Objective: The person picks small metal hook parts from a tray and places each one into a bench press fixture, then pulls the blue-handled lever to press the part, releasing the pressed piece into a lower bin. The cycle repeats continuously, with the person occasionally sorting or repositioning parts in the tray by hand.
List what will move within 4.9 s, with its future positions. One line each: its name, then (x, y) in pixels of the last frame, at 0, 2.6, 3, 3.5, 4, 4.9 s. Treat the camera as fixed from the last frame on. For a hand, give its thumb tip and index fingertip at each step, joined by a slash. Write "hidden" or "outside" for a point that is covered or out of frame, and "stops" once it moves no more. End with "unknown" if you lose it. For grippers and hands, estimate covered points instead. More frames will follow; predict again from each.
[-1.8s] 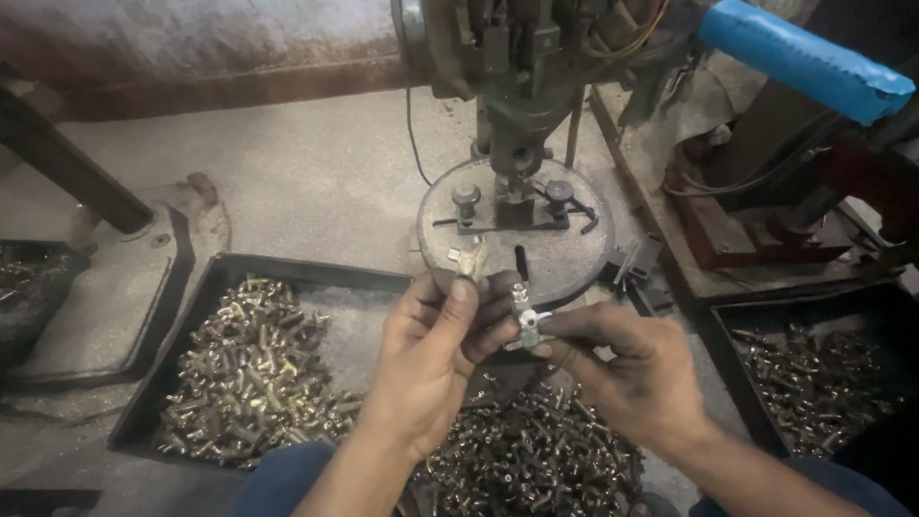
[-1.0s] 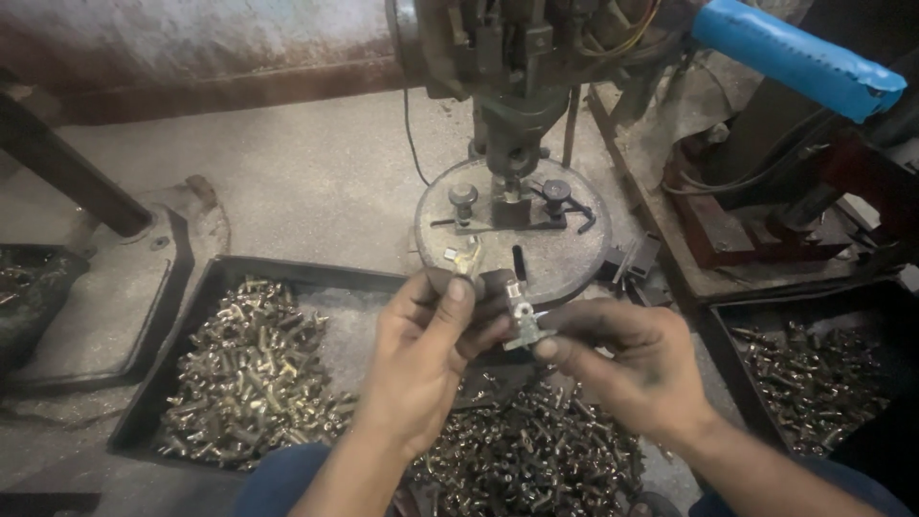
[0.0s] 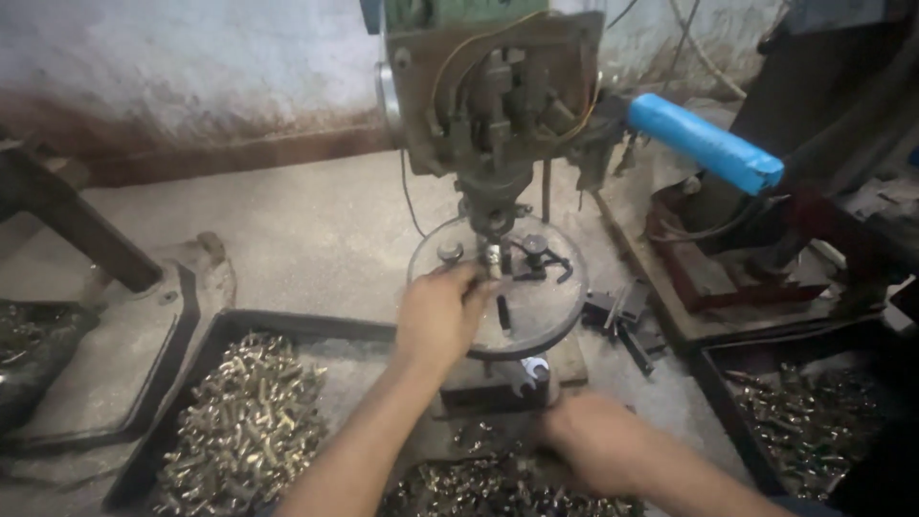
blue-handled press lever: (704, 142) (704, 142) (704, 142) (704, 142) (704, 142) (629, 152)
small metal hook part: (494, 263) (508, 324) hidden hidden hidden hidden
small metal hook part: hidden hidden (300, 357) (514, 310) (499, 273) (493, 245)
left hand: (497, 285)/(485, 274) (310, 503)/(321, 501) (287, 356)/(298, 351) (507, 318)/(519, 271) (424, 298)/(416, 277) (372, 421)/(372, 419)
right hand: (550, 467)/(539, 450) (527, 324)/(531, 317) (559, 446)/(565, 415) (533, 347)/(537, 294) (514, 310)/(513, 285) (608, 165)/(640, 151)

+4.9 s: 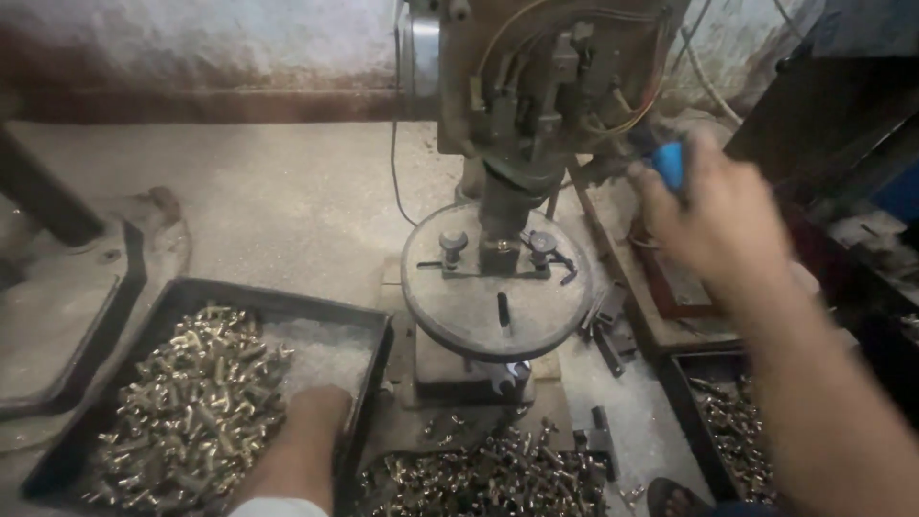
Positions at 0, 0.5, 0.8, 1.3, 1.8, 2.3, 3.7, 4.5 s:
blue-handled press lever: (671, 165) (647, 183) (776, 161) stops
small metal hook part: (501, 248) (501, 248) (501, 248) (516, 265) hidden hidden hidden hidden
small metal hook part: hidden (368, 318) (378, 235) (425, 270) (524, 288) (530, 300) (509, 255) (509, 255)
left hand: (338, 417)/(338, 414) (368, 323)/(385, 312) (357, 232)/(378, 223) (433, 287)/(422, 259) (518, 282)/(512, 270) (527, 308)/(518, 282) (295, 343)/(294, 335) (402, 256)/(390, 251)
right hand: (643, 176)/(675, 164) (623, 176)/(659, 147) (699, 219)/(631, 232) (498, 288)/(536, 293) (589, 324)/(604, 294) (537, 321)/(545, 293) unknown

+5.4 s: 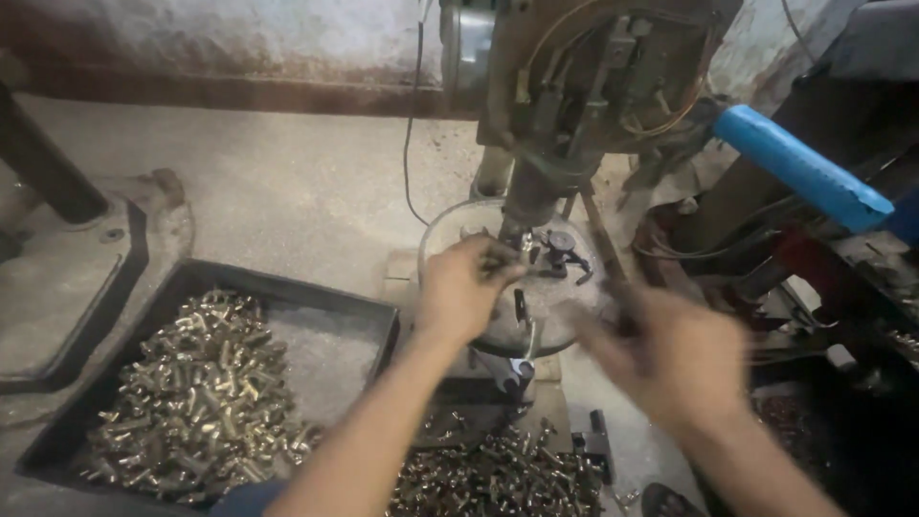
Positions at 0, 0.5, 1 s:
left hand: (522, 274)/(511, 264) (408, 232)/(378, 230) (279, 370)/(269, 363)

